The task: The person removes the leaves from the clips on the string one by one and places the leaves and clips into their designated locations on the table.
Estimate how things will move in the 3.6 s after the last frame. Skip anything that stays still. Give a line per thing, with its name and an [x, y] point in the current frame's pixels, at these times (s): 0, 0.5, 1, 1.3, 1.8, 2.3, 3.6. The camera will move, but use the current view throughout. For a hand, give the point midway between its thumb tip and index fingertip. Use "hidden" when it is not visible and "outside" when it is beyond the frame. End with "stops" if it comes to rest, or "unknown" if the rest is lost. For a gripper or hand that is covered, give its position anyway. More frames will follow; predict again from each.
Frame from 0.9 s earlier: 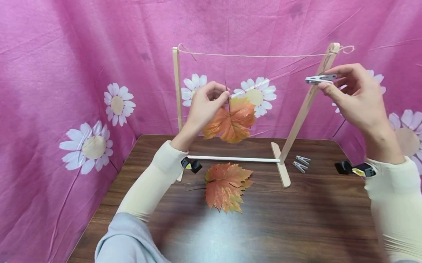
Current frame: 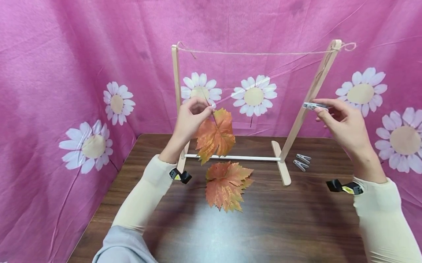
orange maple leaf: [216, 135] [215, 142] [217, 149] [218, 154] [222, 164] [221, 172] [227, 180]
gray clothespin: [315, 107] [310, 124] [305, 140] [302, 149] [299, 160] [296, 167] [297, 168]
left hand: [215, 108] [207, 116] [202, 127] [200, 137] [204, 150] [203, 163] [204, 178]
right hand: [322, 105] [316, 126] [312, 142] [308, 152] [304, 163] [301, 169] [301, 171]

